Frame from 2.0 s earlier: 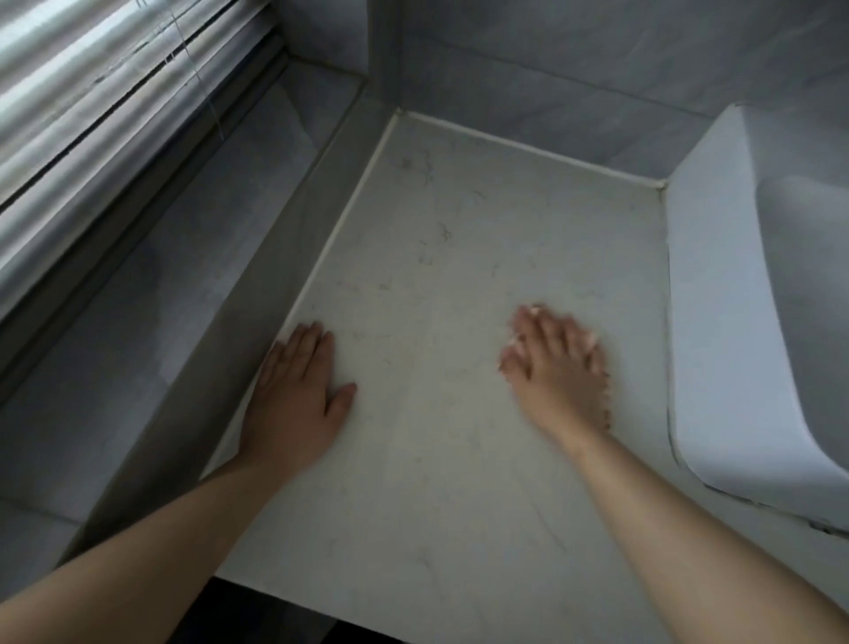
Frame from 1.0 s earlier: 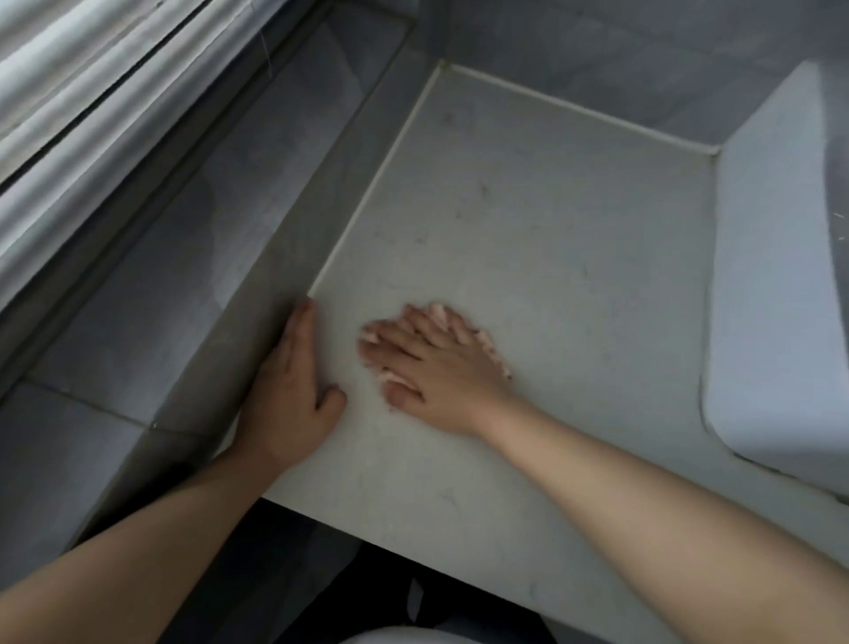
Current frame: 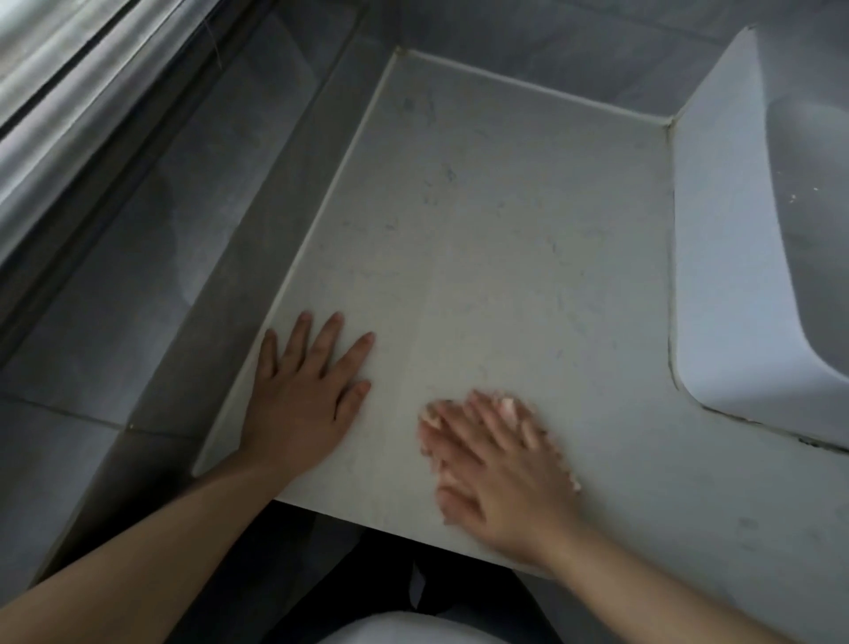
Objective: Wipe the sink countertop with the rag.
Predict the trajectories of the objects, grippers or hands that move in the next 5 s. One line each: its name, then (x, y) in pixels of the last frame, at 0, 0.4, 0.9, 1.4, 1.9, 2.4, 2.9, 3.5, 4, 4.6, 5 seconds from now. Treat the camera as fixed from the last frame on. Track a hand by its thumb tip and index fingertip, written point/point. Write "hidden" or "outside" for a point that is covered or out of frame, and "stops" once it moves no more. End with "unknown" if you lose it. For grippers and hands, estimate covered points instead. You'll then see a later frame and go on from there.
pink patterned rag: (496, 445) (434, 450) (624, 499) (726, 470) outside outside (807, 92) (769, 69) (801, 78) (816, 78) outside
left hand: (361, 377)/(361, 332) (360, 379)/(368, 340) (501, 436)/(494, 383) (640, 443)/(615, 392) (771, 235)/(760, 188) (770, 134)/(754, 99) (762, 110)/(731, 98) (760, 114)/(728, 109) (767, 111)/(735, 109) (763, 109)/(731, 110) (758, 116)/(725, 109)
right hand: (440, 486)/(431, 419) (367, 488)/(371, 415) (566, 516)/(561, 445) (694, 467)/(664, 437) outside outside (833, 60)/(804, 52) (791, 49)/(769, 25) (787, 55)/(790, 15) (793, 57)/(790, 19) outside

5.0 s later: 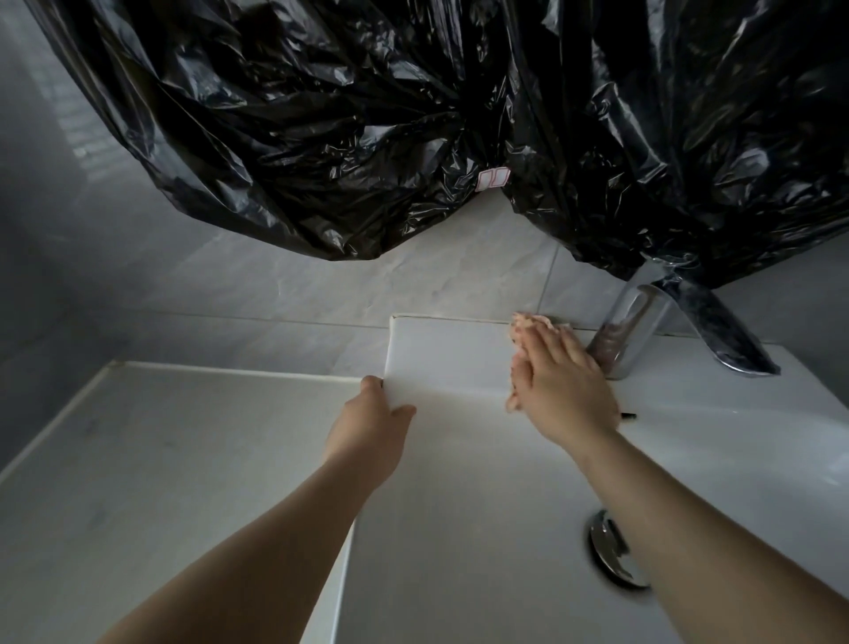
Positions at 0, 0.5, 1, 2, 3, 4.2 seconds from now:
pink patterned rag: (537, 353) (539, 373) (569, 395) (678, 369) (704, 368) (795, 407)
left hand: (407, 399)/(384, 391) (406, 397)/(385, 392) (441, 415)/(451, 353) (616, 440)/(585, 348) (606, 449)/(578, 353) (787, 423)/(735, 370)
right hand: (525, 352)/(531, 319) (524, 370)/(535, 345) (554, 390)/(555, 363) (662, 358)/(642, 325) (686, 357)/(664, 325) (807, 373)/(783, 349)

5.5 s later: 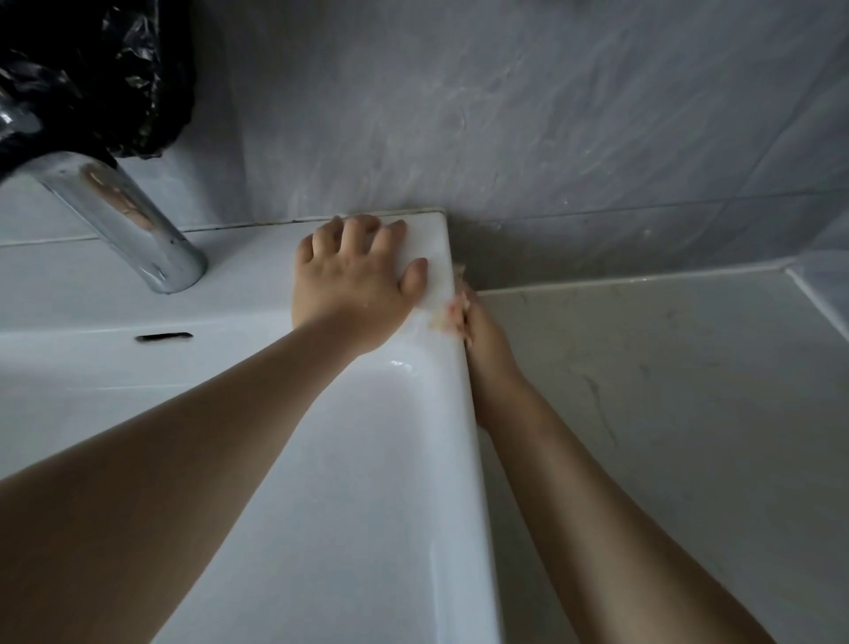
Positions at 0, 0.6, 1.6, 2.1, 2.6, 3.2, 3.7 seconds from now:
pink patterned rag: (452, 308) (456, 335) (442, 275) (455, 316) (466, 383) (497, 505) (508, 557)
left hand: (417, 256)/(395, 222) (440, 394)/(429, 345) (436, 411)/(430, 342) (434, 406)/(430, 342) (437, 407)/(431, 344) (435, 399)/(429, 344) (442, 457)/(437, 403)
right hand: (455, 273)/(422, 298) (458, 302)/(445, 361) (454, 265)/(422, 288) (455, 311)/(427, 319) (463, 389)/(447, 360) (464, 491)/(439, 441) (461, 519)/(442, 473)

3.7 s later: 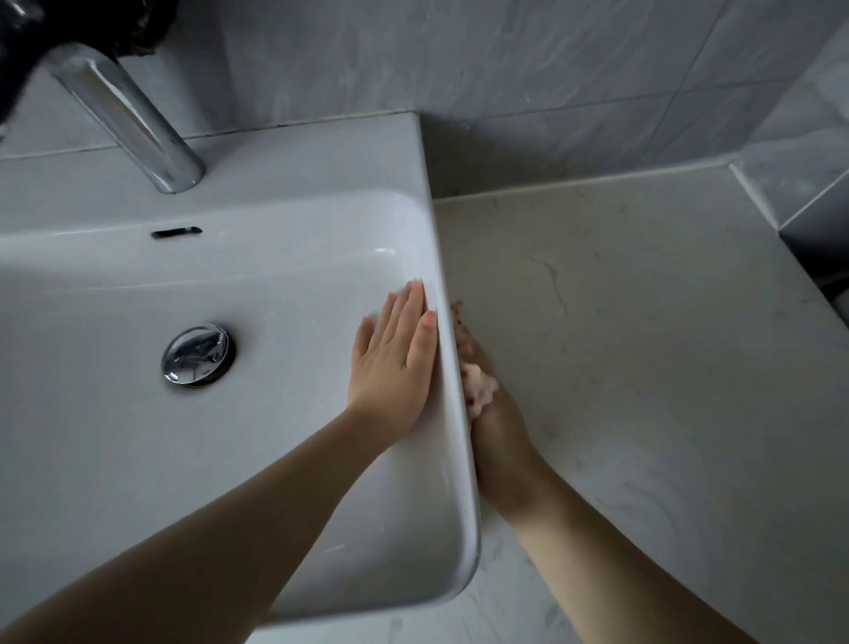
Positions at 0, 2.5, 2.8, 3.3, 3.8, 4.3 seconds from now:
pink patterned rag: (474, 378) hidden (479, 537) (425, 543) (388, 578) (385, 570)
left hand: (421, 311)/(417, 277) (444, 527)/(460, 452) (390, 569)/(430, 545) (337, 599)/(363, 591) outside/(248, 597) outside/(207, 591)

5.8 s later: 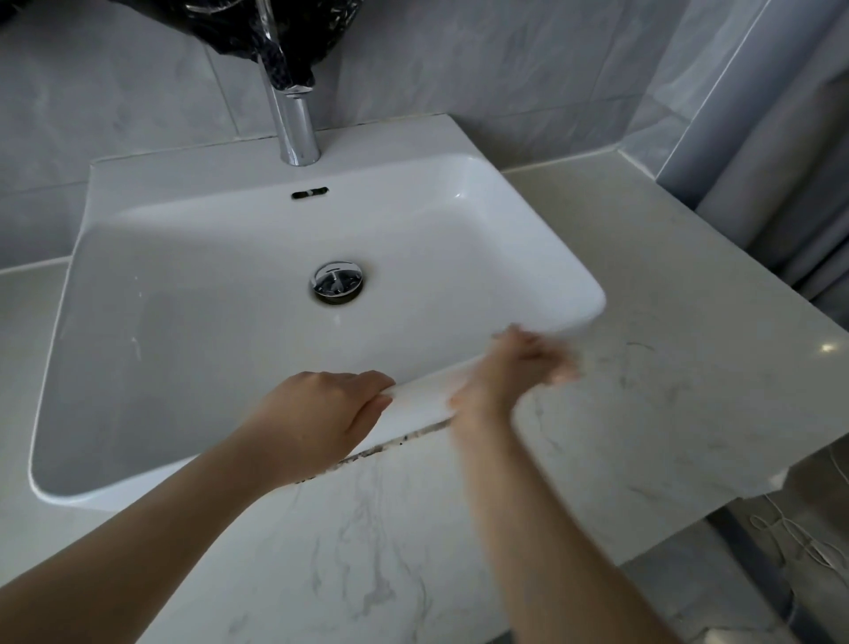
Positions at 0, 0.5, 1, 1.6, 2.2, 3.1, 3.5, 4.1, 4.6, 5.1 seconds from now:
pink patterned rag: (531, 364) (544, 363) (527, 378) (457, 402) (328, 446) (361, 438) (235, 479) outside outside (53, 521)
left hand: (379, 393)/(393, 382) (379, 393)/(392, 383) (329, 414)/(340, 406) (316, 416)/(328, 409) (198, 464)/(203, 465) (77, 491)/(109, 463) (68, 495)/(102, 468) outside outside outside/(48, 510)
right hand: (511, 325)/(533, 340) (506, 321)/(516, 331) (512, 310)/(510, 326) (448, 340)/(452, 351) (347, 375)/(339, 398) (334, 382)/(337, 402) (257, 409)/(234, 464) outside (31, 326)/(80, 375) (136, 413)/(172, 424)

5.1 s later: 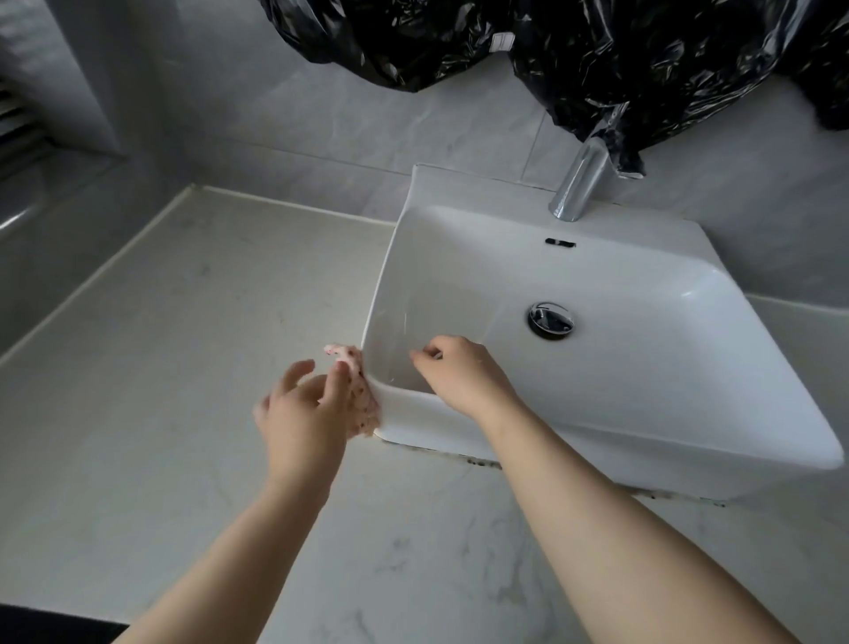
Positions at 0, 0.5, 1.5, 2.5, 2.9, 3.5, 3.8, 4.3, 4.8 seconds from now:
pink patterned rag: (353, 393) (375, 418) (370, 349) (368, 319) (380, 287) (380, 271) (380, 264) (395, 235) (399, 225)
left hand: (335, 352)/(351, 384) (357, 354)/(394, 379) (381, 344)/(395, 325) (384, 289)/(407, 314) (398, 289)/(410, 287) (392, 256)/(404, 274) (391, 243)/(417, 263) (404, 228)/(422, 241) (409, 208)/(421, 227)
right hand: (416, 349)/(424, 368) (421, 345)/(426, 364) (393, 373)/(401, 329) (391, 360)/(401, 320) (402, 338)/(408, 309) (407, 312)/(410, 289) (409, 310)/(410, 286) stops

